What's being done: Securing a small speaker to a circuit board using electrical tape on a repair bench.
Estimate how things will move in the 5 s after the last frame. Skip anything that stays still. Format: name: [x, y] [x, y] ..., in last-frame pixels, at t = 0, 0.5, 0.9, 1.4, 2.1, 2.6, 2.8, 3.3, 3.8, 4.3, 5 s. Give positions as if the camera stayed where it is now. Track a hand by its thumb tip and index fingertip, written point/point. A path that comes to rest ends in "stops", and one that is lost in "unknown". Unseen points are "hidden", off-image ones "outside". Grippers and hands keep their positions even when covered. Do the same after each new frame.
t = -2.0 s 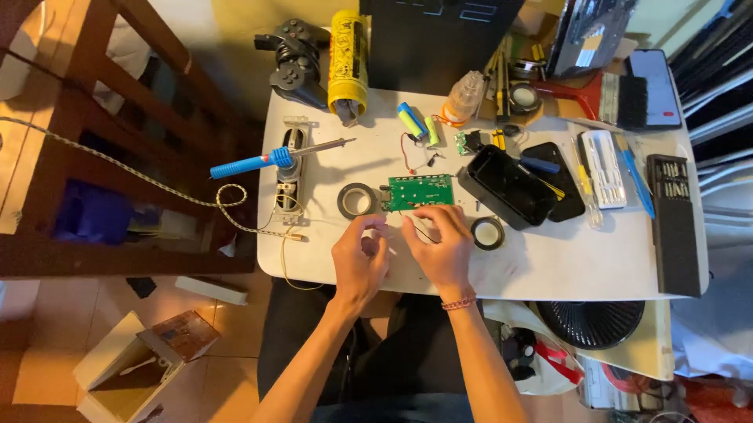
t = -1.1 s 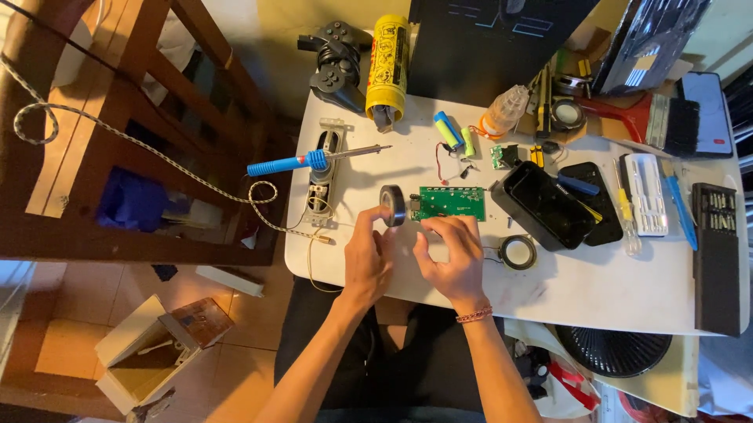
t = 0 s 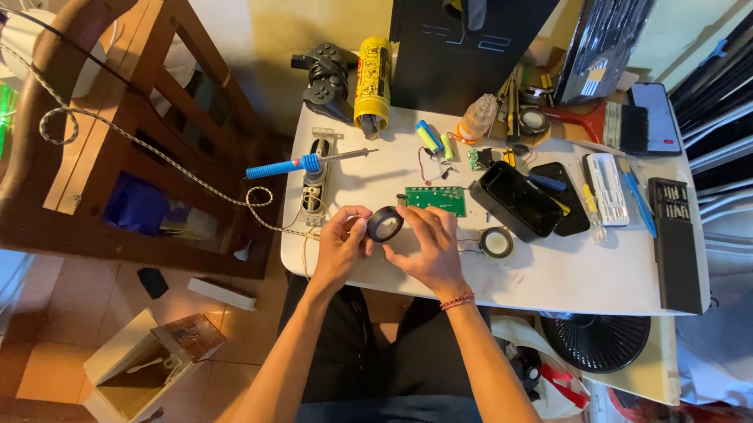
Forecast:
black electrical tape roll: [385, 224] [389, 228] [394, 223] [388, 218] [397, 233] [389, 223] [390, 225] [393, 223] [387, 224] [399, 212] [401, 214]
left hand: [362, 220]/[370, 214] [373, 225]/[376, 212] [388, 239]/[383, 207] [370, 225]/[371, 203] [392, 237]/[390, 216] [379, 221]/[385, 228] [381, 220]/[381, 212] [385, 227]/[379, 212] [379, 221]/[374, 211] [405, 248]/[404, 233] [404, 230]/[393, 222]
right hand: [383, 241]/[398, 209] [384, 247]/[395, 208] [391, 240]/[400, 205] [388, 237]/[393, 224] [384, 241]/[396, 228] [391, 235]/[397, 217] [391, 235]/[396, 218] [388, 240]/[394, 221] [386, 237]/[390, 223] [400, 232]/[407, 220] [402, 230]/[405, 228]

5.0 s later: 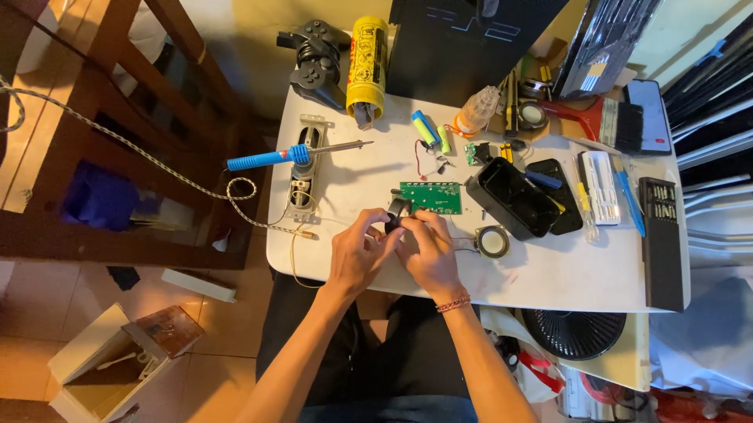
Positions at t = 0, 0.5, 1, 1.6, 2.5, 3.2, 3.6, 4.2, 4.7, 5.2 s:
left hand: [400, 230]/[389, 221] [396, 230]/[385, 232] [394, 229]/[379, 227] [379, 221]/[378, 222] [374, 221]/[372, 225] [370, 220]/[372, 225] [367, 222]/[371, 228] [367, 219]/[365, 217] [373, 218]/[373, 218] [371, 218]/[373, 217]
right hand: [398, 230]/[402, 228] [391, 231]/[400, 230] [389, 232]/[399, 231] [388, 234]/[397, 232] [385, 235]/[395, 231] [380, 237]/[392, 233] stops

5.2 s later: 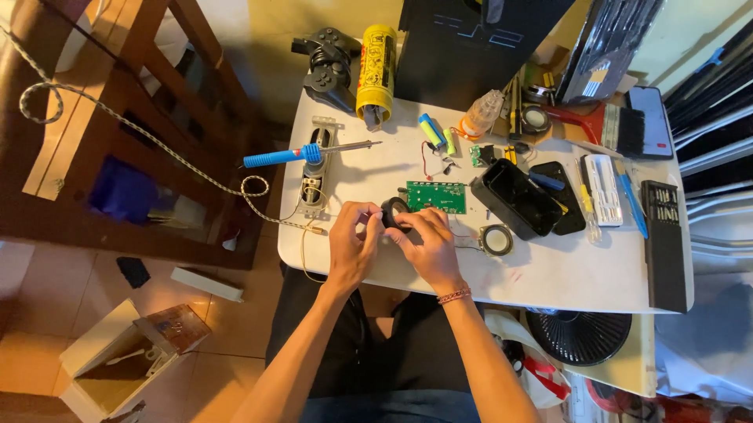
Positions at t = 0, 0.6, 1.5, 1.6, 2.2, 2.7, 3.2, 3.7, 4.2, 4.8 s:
black electrical tape roll: [395, 214] [395, 210] [383, 224] [386, 223] [395, 221] [391, 222] [398, 221] [402, 219] [402, 225] [395, 222]
left hand: [379, 213]/[380, 213] [367, 207]/[369, 206] [357, 204]/[357, 206] [354, 205]/[354, 207] [367, 207]/[366, 207] [361, 203]/[360, 204] [365, 205]/[365, 205] [380, 217]/[374, 195] [385, 223]/[384, 220] [377, 217]/[379, 219]
right hand: [387, 228]/[397, 222] [378, 220]/[394, 218] [363, 226]/[374, 214] [362, 222]/[374, 214] [377, 220]/[381, 217] [370, 222]/[378, 216] [376, 221]/[385, 216] [388, 214]/[389, 217] [388, 224]/[389, 227] [384, 217]/[385, 223]

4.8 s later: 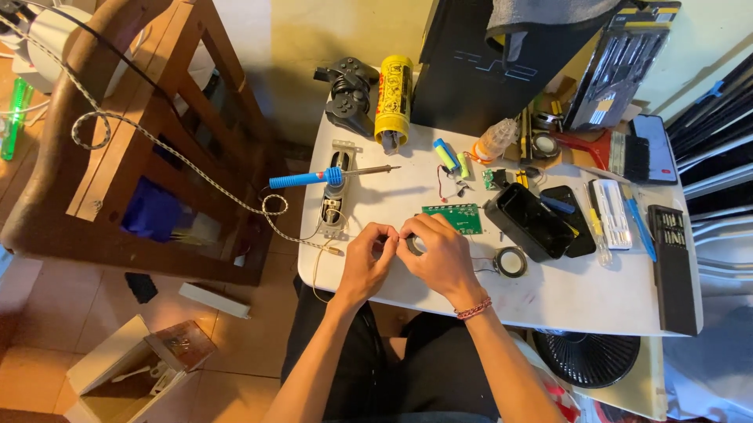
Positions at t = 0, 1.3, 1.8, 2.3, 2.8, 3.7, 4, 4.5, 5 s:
black electrical tape roll: [415, 243] [416, 245] [420, 242] [414, 248] [406, 236] [393, 214] stops
short strip of black tape: hidden [401, 239] [399, 240] [390, 233] [382, 228] [391, 231] [394, 235] [406, 250] [411, 261]
left hand: [396, 237]/[397, 239] [394, 235]/[394, 236] [400, 242]/[399, 224] [396, 241]/[399, 243] [382, 224]/[386, 224] [393, 238]/[383, 223] [390, 237]/[383, 223] [403, 256]/[399, 236] [411, 267]/[410, 247]
right hand: [405, 238]/[406, 244] [404, 242]/[406, 243] [409, 242]/[412, 242] [406, 240]/[407, 248] [374, 278]/[371, 280] [398, 203]/[399, 200] [405, 229]/[407, 215] [416, 258]/[414, 259] [421, 267]/[419, 268]

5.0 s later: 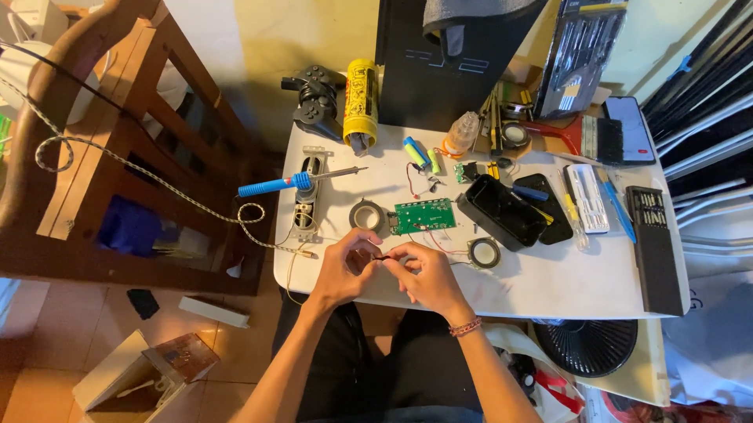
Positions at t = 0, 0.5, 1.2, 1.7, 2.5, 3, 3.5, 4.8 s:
short strip of black tape: [381, 257] [430, 249] [427, 231] [418, 236] [416, 234] [415, 239] [419, 238] [413, 237]
thin speaker wires: [438, 247] [438, 247] [418, 230] [417, 226] [414, 228] [412, 232] [408, 223] [414, 240]
left hand: [382, 264]/[379, 244] [383, 260]/[389, 237] [411, 235]/[404, 225] [399, 244]/[404, 229] [404, 234]/[407, 237] [401, 237]/[407, 244] [393, 236]/[400, 224] [408, 242]/[409, 243]
right hand: [391, 264]/[390, 264] [436, 249]/[433, 253] [427, 235]/[430, 237] [425, 236]/[424, 242] [421, 235]/[421, 226] [416, 246]/[426, 241] [417, 242]/[427, 236] [418, 233]/[427, 215]

